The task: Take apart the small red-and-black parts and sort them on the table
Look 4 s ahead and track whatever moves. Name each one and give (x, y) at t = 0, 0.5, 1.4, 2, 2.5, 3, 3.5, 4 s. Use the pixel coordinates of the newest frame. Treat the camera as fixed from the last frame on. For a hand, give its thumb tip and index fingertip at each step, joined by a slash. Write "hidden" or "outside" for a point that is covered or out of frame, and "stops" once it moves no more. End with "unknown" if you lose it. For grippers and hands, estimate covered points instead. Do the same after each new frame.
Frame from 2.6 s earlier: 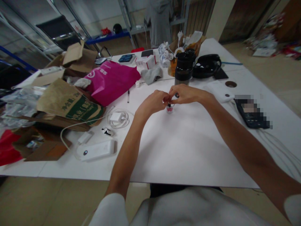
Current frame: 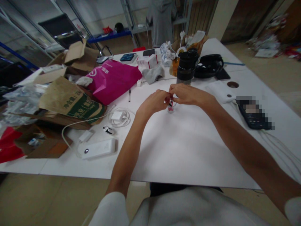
right hand: (172, 101)/(171, 101) (171, 101)/(169, 102) (172, 98)/(169, 100) (170, 103)/(169, 103) (170, 106)/(168, 106) (170, 106)/(169, 107) (171, 105)/(172, 105) (173, 102)/(172, 102)

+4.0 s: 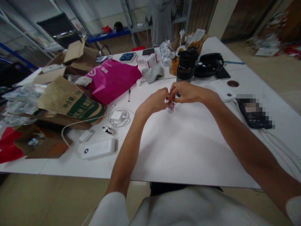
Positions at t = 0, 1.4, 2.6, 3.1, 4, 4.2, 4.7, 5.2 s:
left hand: (169, 104)/(172, 104) (168, 104)/(171, 104) (166, 104)/(169, 105) (165, 103)/(168, 103) (150, 111)/(151, 107) (149, 113)/(149, 110) (149, 114)/(150, 111) (150, 116)/(152, 112)
right hand: (173, 101)/(172, 102) (174, 101)/(172, 101) (174, 100)/(172, 100) (173, 99)/(173, 99) (274, 134)/(274, 126) (270, 137)/(274, 129) (271, 133)/(274, 122) (255, 130)/(265, 117)

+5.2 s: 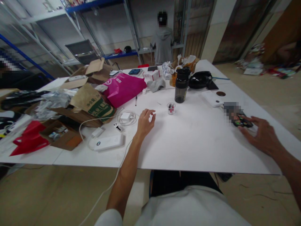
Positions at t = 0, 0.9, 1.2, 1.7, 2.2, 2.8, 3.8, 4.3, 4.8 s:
right hand: (240, 129)/(247, 118) (244, 130)/(253, 123) (246, 129)/(253, 124) (241, 131)/(248, 122) (244, 129)/(251, 124) (244, 129)/(252, 122) (245, 129)/(252, 125) (247, 128)/(251, 124) (248, 127)/(253, 125)

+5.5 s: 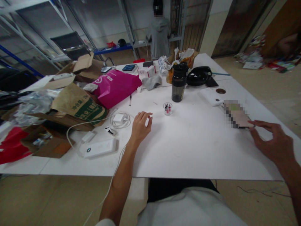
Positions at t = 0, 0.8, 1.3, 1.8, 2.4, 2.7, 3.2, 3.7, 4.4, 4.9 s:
right hand: (250, 130)/(257, 122) (235, 130)/(250, 113) (235, 129)/(249, 113) (235, 128)/(250, 113) (238, 127)/(249, 116) (238, 126)/(250, 117) (239, 127)/(252, 118) (250, 124)/(255, 127) (251, 123)/(255, 125) (239, 124)/(248, 111)

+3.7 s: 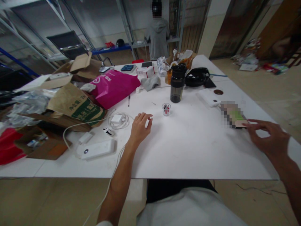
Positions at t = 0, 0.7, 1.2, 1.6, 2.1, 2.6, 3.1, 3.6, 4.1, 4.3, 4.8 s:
right hand: (246, 125)/(251, 127) (248, 124)/(251, 125) (236, 124)/(245, 112) (232, 118)/(237, 106) (233, 120)/(239, 109) (227, 115)/(232, 105) (228, 115)/(233, 105) (223, 116)/(228, 104) (239, 128)/(244, 116) (245, 135)/(248, 126) (238, 125)/(244, 116)

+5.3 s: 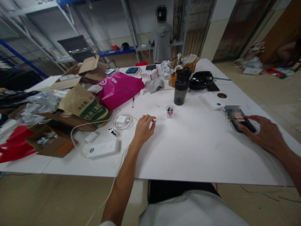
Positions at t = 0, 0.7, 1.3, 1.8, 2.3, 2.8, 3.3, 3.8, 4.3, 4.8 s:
left hand: (154, 121)/(156, 120) (154, 121)/(156, 120) (154, 121)/(156, 120) (153, 121)/(156, 121) (148, 120)/(153, 119) (148, 122)/(154, 120) (148, 122)/(154, 121) (152, 116)/(153, 117) (159, 107)/(157, 110) (159, 112)/(159, 113)
right hand: (239, 126)/(245, 117) (236, 123)/(241, 114) (246, 121)/(250, 116) (251, 121)/(255, 117) (261, 122)/(261, 122) (265, 122)/(268, 124) (264, 123)/(273, 123) (257, 114)/(265, 111) (184, 89)/(190, 88) (170, 97)/(171, 94)

